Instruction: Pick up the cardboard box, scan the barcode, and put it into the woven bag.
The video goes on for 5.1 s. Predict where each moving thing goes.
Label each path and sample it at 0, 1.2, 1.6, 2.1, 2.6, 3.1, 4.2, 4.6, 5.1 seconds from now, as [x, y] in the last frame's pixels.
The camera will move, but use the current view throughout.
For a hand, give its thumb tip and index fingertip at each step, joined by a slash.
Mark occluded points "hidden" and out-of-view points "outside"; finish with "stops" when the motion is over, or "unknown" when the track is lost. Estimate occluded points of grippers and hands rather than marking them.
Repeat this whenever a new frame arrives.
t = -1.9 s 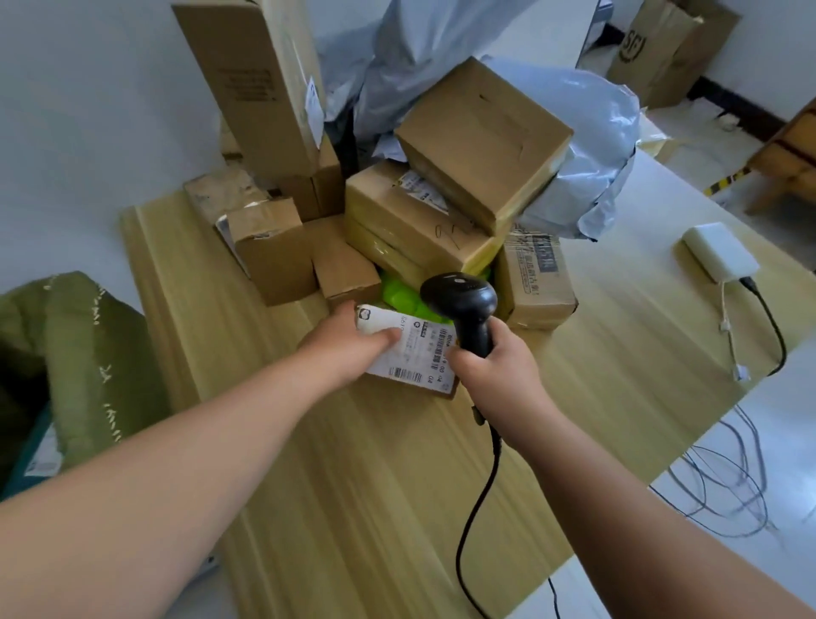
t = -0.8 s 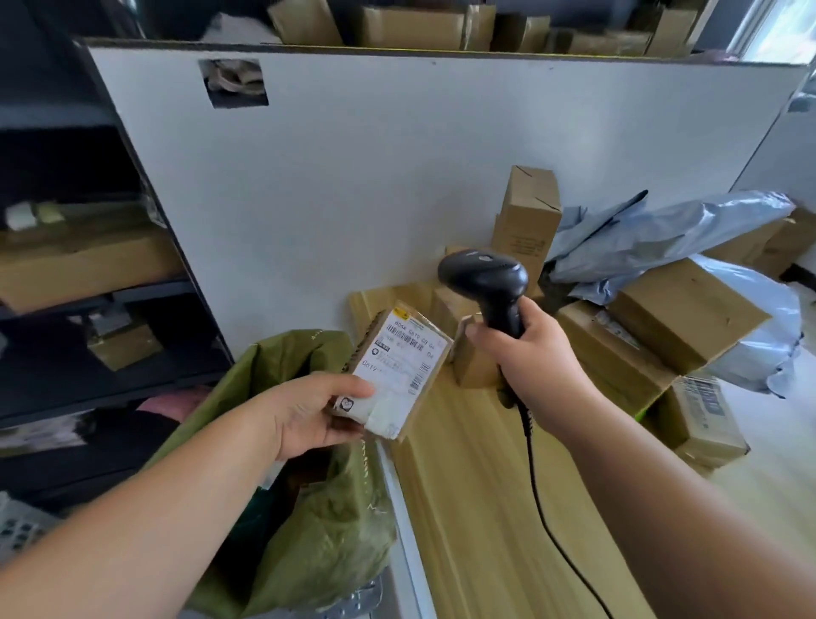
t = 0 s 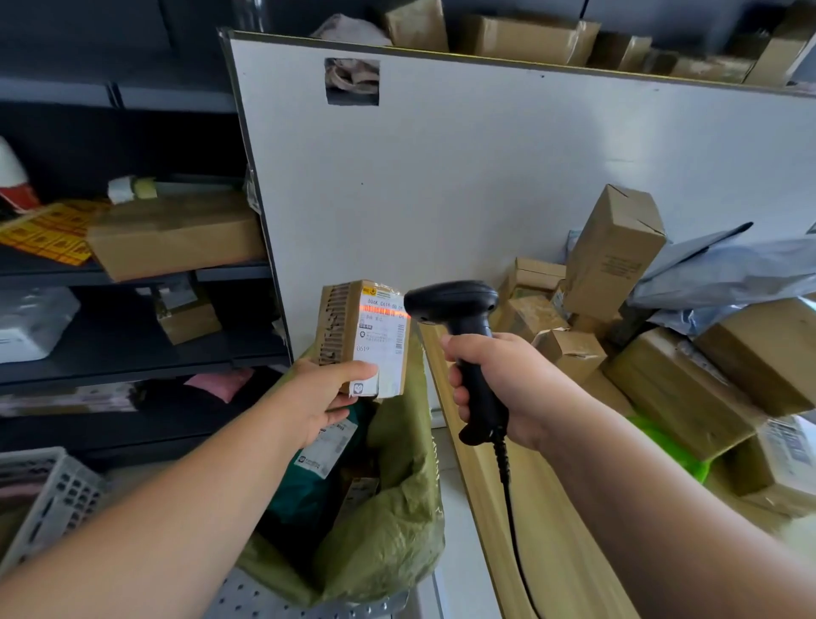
black corded barcode scanner: [468, 334] [511, 399] [661, 386] [699, 401] [703, 398] [706, 384] [584, 354] [556, 351] [505, 373]
small cardboard box with tear strip: [363, 340] [361, 482] stops
small cardboard box with white label: [571, 354] [571, 354] [571, 354] [580, 370] [607, 390] [616, 365] [451, 352] [434, 355] [356, 389]
left hand: [375, 376]/[355, 363] [412, 420]/[361, 376] [569, 369]/[547, 310] [582, 371]/[586, 329] [575, 417]/[619, 382] [625, 368]/[556, 330] [450, 392]/[427, 364] [431, 396]/[410, 369] [353, 417]/[327, 404]
right hand: [437, 343]/[442, 353] [485, 405]/[490, 411] [629, 390]/[631, 392] [670, 403]/[671, 406] [670, 382]/[673, 394] [656, 375]/[657, 381] [554, 355]/[556, 371] [526, 352]/[529, 371] [482, 373]/[483, 387]

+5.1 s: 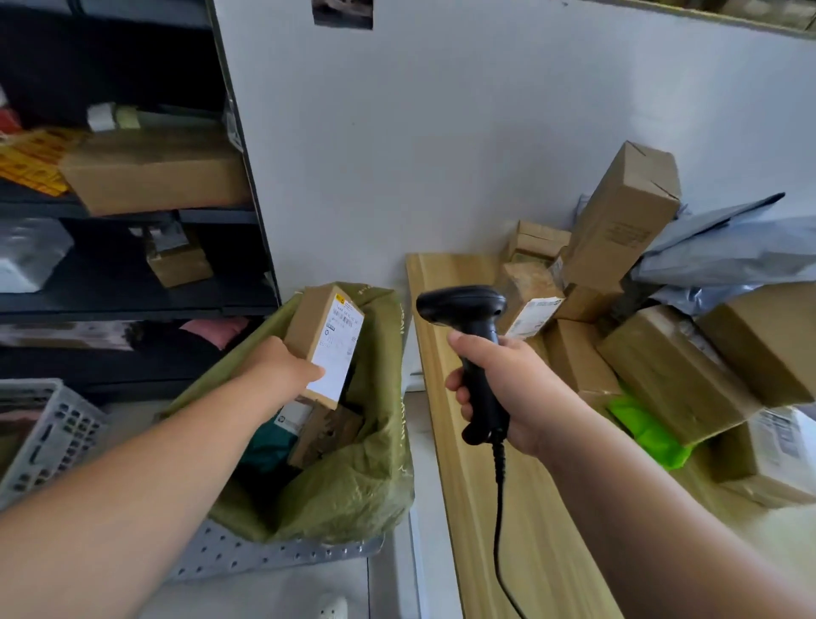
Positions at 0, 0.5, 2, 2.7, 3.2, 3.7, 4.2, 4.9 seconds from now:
black corded barcode scanner: [473, 336] [446, 359] [477, 347] [486, 363] [540, 359] [596, 359] [583, 353] [578, 337]
small cardboard box with white label: [325, 343] [313, 423] hidden [275, 462] stops
taped cardboard box with white label: [528, 297] [528, 297] [528, 297] [528, 297] [528, 297] [534, 303] [510, 320] [470, 353]
green woven bag: [312, 428] [312, 428] [276, 417] [314, 416] [317, 440] stops
left hand: [320, 371]/[297, 356] [322, 389]/[291, 377] [379, 328]/[344, 293] [415, 363]/[396, 331] [473, 339]/[449, 297] [546, 311]/[521, 266] [517, 289]/[476, 293] [467, 311]/[445, 318]
right hand: [447, 334]/[450, 349] [425, 359]/[432, 371] [456, 351]/[461, 360] [464, 368]/[468, 378] [516, 361]/[519, 368] [572, 357]/[575, 364] [558, 352]/[558, 364] [535, 349]/[552, 334]

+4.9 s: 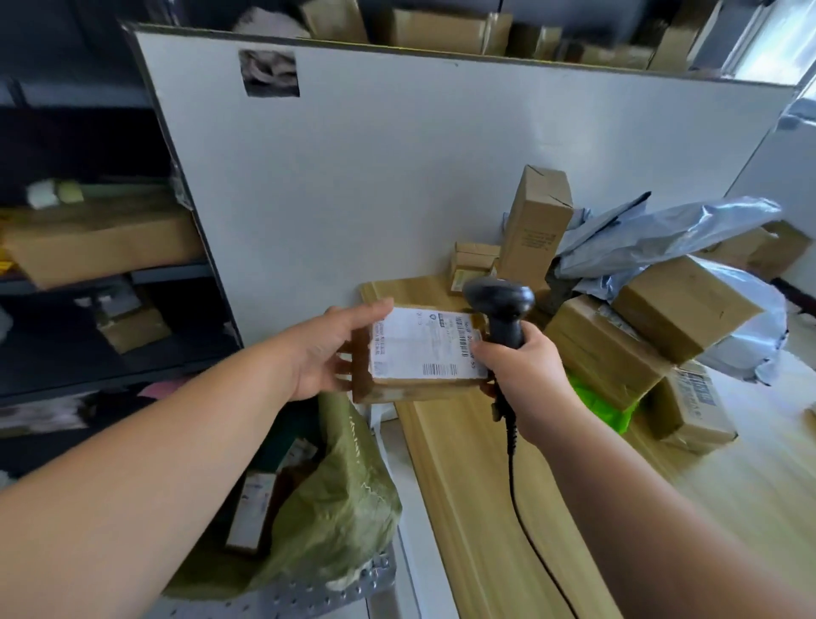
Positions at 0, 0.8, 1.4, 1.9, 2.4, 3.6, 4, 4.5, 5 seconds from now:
black corded barcode scanner: [502, 323] [514, 396] [326, 380] [268, 407] [304, 417] [634, 382] [672, 273] [652, 258] [656, 271]
taped cardboard box with white label: [418, 352] [348, 418] [206, 414] [201, 444] [265, 443] hidden hidden hidden hidden
tall cardboard box with red and yellow sticker: [535, 227] [535, 227] [535, 227] [535, 227] [535, 227] [535, 227] [526, 218] [505, 229] [479, 240]
left hand: [406, 313]/[393, 326] [358, 452]/[317, 420] [223, 443]/[189, 423] [206, 471]/[179, 451] [268, 444]/[227, 422] [546, 365]/[507, 307] [593, 234]/[547, 184] [573, 208]/[524, 185] [488, 212]/[474, 221]
right hand: [470, 339]/[483, 325] [479, 424]/[480, 424] [289, 413]/[307, 416] [240, 427]/[257, 428] [283, 433]/[294, 438] [603, 390]/[607, 391] [648, 283]/[649, 286] [631, 267]/[632, 272] [624, 276]/[626, 283]

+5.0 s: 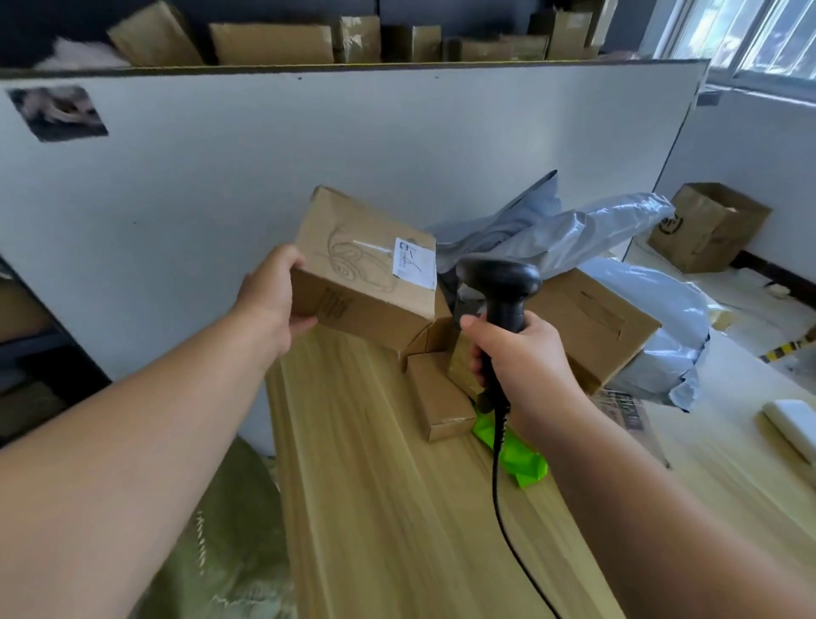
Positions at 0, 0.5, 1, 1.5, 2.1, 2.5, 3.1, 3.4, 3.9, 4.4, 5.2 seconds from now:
black corded barcode scanner: [502, 305] [422, 368] [453, 447] [523, 533] [501, 469] [295, 469] [25, 504] [6, 520] [90, 534] [121, 536] [447, 440]
tall cardboard box with red and yellow sticker: [365, 269] [321, 323] [357, 368] [380, 518] [346, 375] [222, 384] [21, 442] outside [126, 563] [124, 615] hidden
left hand: [304, 252]/[302, 261] [172, 360]/[190, 372] [229, 453]/[209, 378] [317, 594]/[395, 381] [289, 466]/[250, 367] [131, 474]/[64, 401] outside outside outside/[31, 584] [98, 594]/[94, 538] [346, 419]/[336, 357]
right hand: [463, 316]/[474, 323] [364, 343]/[395, 356] [330, 473]/[413, 426] outside/[482, 517] [441, 514]/[459, 499] [228, 527]/[260, 522] outside/[12, 550] outside [61, 566]/[78, 570] [89, 567]/[110, 565] [406, 464]/[421, 457]

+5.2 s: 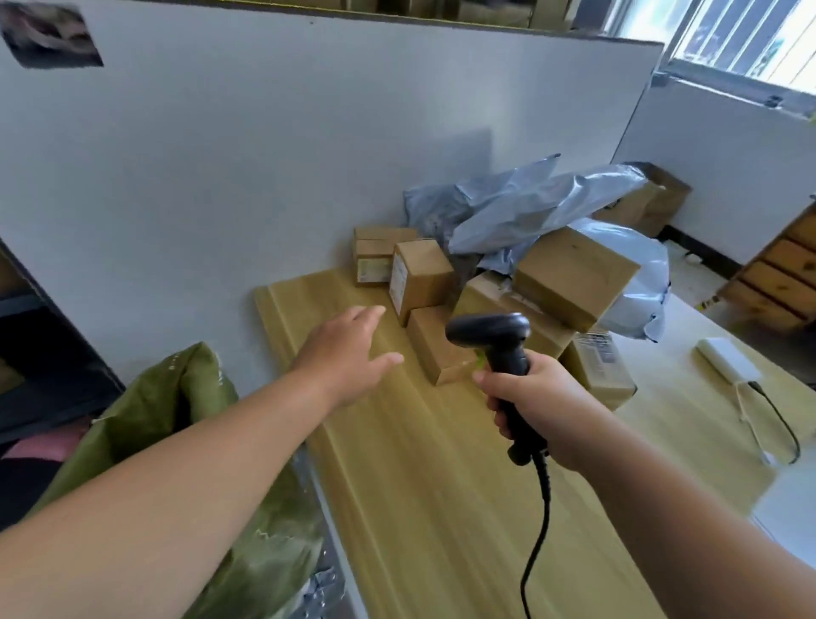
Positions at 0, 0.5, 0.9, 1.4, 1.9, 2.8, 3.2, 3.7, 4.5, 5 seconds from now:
black corded barcode scanner: [502, 355] [657, 312] [664, 291] [716, 364] [703, 437] [629, 419] [577, 423] [517, 463] [478, 409] [478, 400]
wide cardboard box with red-stamped label: [575, 277] [575, 277] [574, 279] [596, 348] [511, 391] [492, 430] [476, 441] [433, 461] [438, 457] [439, 454]
left hand: [404, 348]/[383, 296] [573, 287]/[533, 251] [590, 269]/[554, 254] [583, 358]/[562, 318] [499, 412]/[459, 347] [489, 378]/[480, 392] [460, 466]/[430, 416] [408, 462]/[372, 422] [374, 463]/[357, 444] [414, 463]/[393, 471]
right hand: [469, 377]/[478, 372] [627, 323]/[633, 329] [631, 291]/[634, 296] [676, 371]/[678, 377] [636, 445]/[641, 420] [599, 416]/[584, 410] [550, 433]/[548, 430] [503, 492]/[502, 483] [468, 435]/[486, 440] [471, 425]/[477, 424]

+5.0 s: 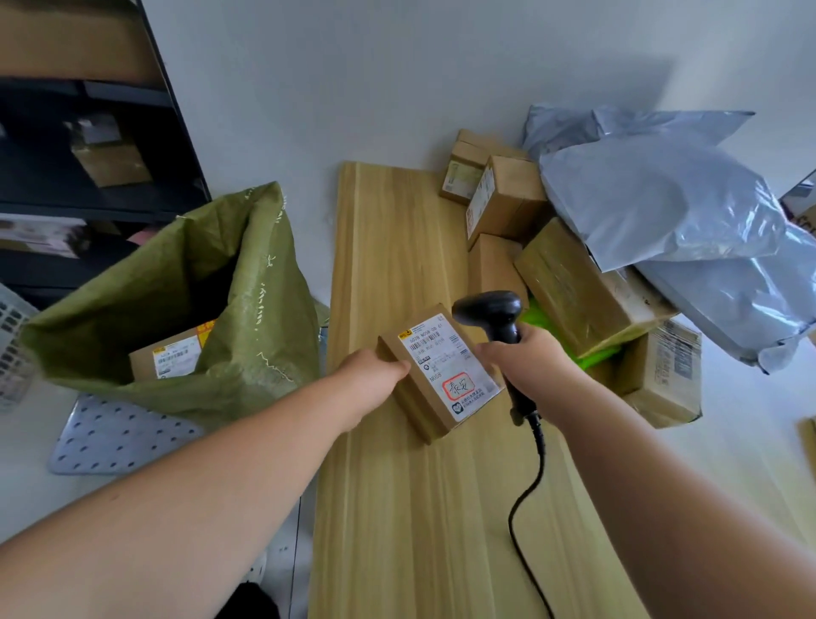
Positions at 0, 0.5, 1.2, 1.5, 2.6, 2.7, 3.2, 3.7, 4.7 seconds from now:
black corded barcode scanner: [497, 327] [464, 298] [194, 231] [191, 254] [213, 264] [214, 262] [271, 247] [491, 284] [572, 333]
wide cardboard box with red-stamped label: [440, 371] [395, 294] [131, 249] [162, 299] [174, 372] [167, 363] hidden hidden hidden
left hand: [407, 360]/[387, 362] [389, 292]/[357, 271] [117, 243]/[125, 229] [140, 282]/[137, 270] [168, 364]/[180, 315] [176, 354]/[185, 303] [223, 264]/[224, 221] [430, 265]/[430, 216] [499, 313]/[485, 267]
right hand: [479, 347]/[485, 350] [432, 306]/[434, 304] [163, 241]/[169, 238] [170, 263]/[180, 255] [191, 272]/[203, 262] [192, 272]/[203, 261] [242, 259]/[255, 255] [459, 290]/[473, 281] [546, 338]/[556, 334]

